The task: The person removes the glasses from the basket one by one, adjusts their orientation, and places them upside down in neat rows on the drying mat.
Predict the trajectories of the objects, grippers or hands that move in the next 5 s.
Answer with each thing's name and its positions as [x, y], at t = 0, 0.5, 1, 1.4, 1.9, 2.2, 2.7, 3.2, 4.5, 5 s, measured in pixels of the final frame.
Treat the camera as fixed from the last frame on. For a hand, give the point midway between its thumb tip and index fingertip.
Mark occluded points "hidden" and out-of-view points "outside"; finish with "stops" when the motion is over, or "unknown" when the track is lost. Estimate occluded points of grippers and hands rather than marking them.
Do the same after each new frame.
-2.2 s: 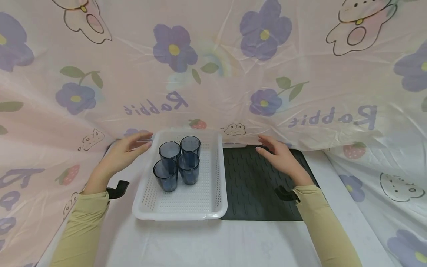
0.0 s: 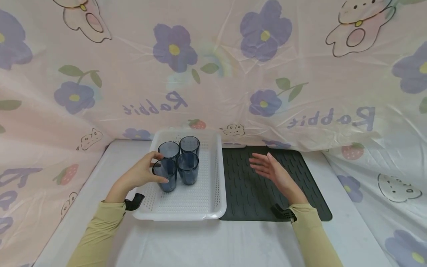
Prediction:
blue translucent glass: [165, 175] [166, 176] [166, 177] [166, 177] [162, 175] [159, 173] [158, 168] [159, 164] [220, 155] [227, 149]
left hand: [166, 169] [167, 171] [169, 172] [169, 172] [162, 169] [157, 168] [152, 164] [149, 162] [202, 154] [210, 147]
right hand: [262, 155] [263, 154] [263, 154] [263, 154] [261, 154] [260, 155] [261, 155] [259, 154] [249, 150] [249, 148]

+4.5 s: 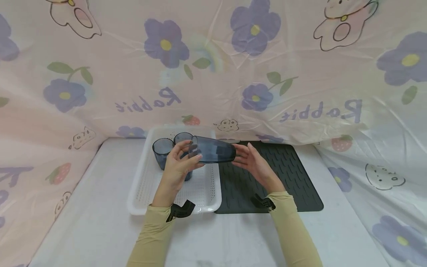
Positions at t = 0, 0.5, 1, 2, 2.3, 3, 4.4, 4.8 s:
blue translucent glass: [213, 150] [220, 144] [224, 140] [227, 142] [228, 143] [233, 144] [254, 149] [260, 151]
left hand: [196, 149] [204, 142] [207, 138] [210, 140] [210, 141] [207, 141] [167, 140] [159, 141]
right hand: [242, 144] [243, 143] [246, 140] [242, 141] [243, 141] [250, 139] [273, 142] [279, 145]

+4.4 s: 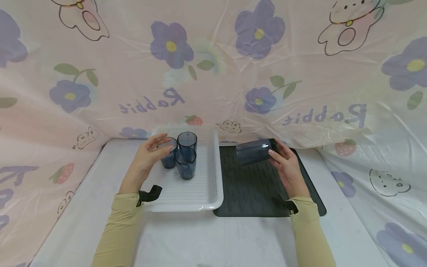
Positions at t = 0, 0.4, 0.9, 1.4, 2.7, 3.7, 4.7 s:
blue translucent glass: [256, 151] [263, 154] [269, 157] [277, 159] [290, 159] [294, 162] [299, 162]
left hand: [170, 141] [162, 141] [159, 139] [159, 139] [161, 140] [166, 143] [165, 144]
right hand: [276, 145] [281, 148] [289, 151] [295, 153] [303, 152] [307, 152] [310, 153]

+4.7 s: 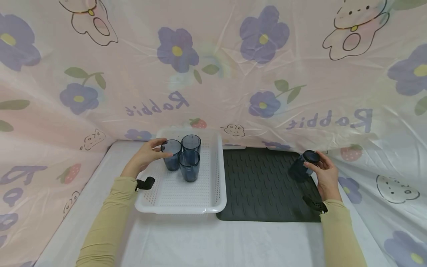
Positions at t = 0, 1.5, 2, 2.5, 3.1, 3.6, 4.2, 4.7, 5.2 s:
blue translucent glass: [172, 155] [172, 157] [172, 157] [171, 158] [171, 157] [171, 158] [167, 157] [163, 152] [158, 142]
left hand: [169, 146] [173, 149] [173, 151] [172, 150] [171, 150] [171, 150] [167, 150] [159, 145] [152, 136]

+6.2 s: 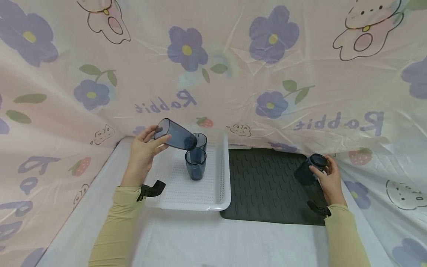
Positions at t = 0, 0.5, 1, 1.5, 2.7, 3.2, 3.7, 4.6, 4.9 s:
blue translucent glass: [175, 135] [188, 136] [194, 136] [202, 139] [217, 141] [220, 142] [225, 143] [232, 145] [235, 146]
left hand: [163, 131] [174, 131] [180, 133] [188, 135] [205, 137] [208, 138] [212, 139] [218, 140] [221, 142]
right hand: [320, 160] [320, 160] [321, 160] [321, 161] [321, 160] [323, 159] [325, 152] [307, 151] [298, 151]

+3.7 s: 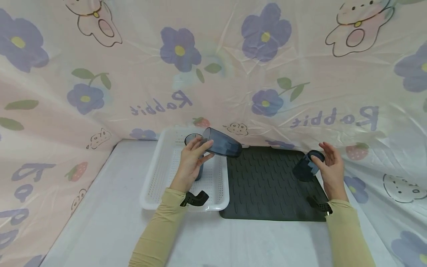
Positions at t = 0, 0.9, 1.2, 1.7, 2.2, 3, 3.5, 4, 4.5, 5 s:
blue translucent glass: [222, 143] [228, 144] [231, 146] [236, 147] [238, 148] [241, 151] [244, 151] [249, 151] [251, 151] [260, 152]
left hand: [208, 139] [214, 140] [217, 142] [222, 144] [224, 144] [226, 147] [227, 148] [230, 152] [230, 152] [222, 149]
right hand: [321, 149] [303, 148] [294, 149] [278, 150] [267, 151] [256, 154] [259, 155] [266, 149] [271, 146] [279, 147]

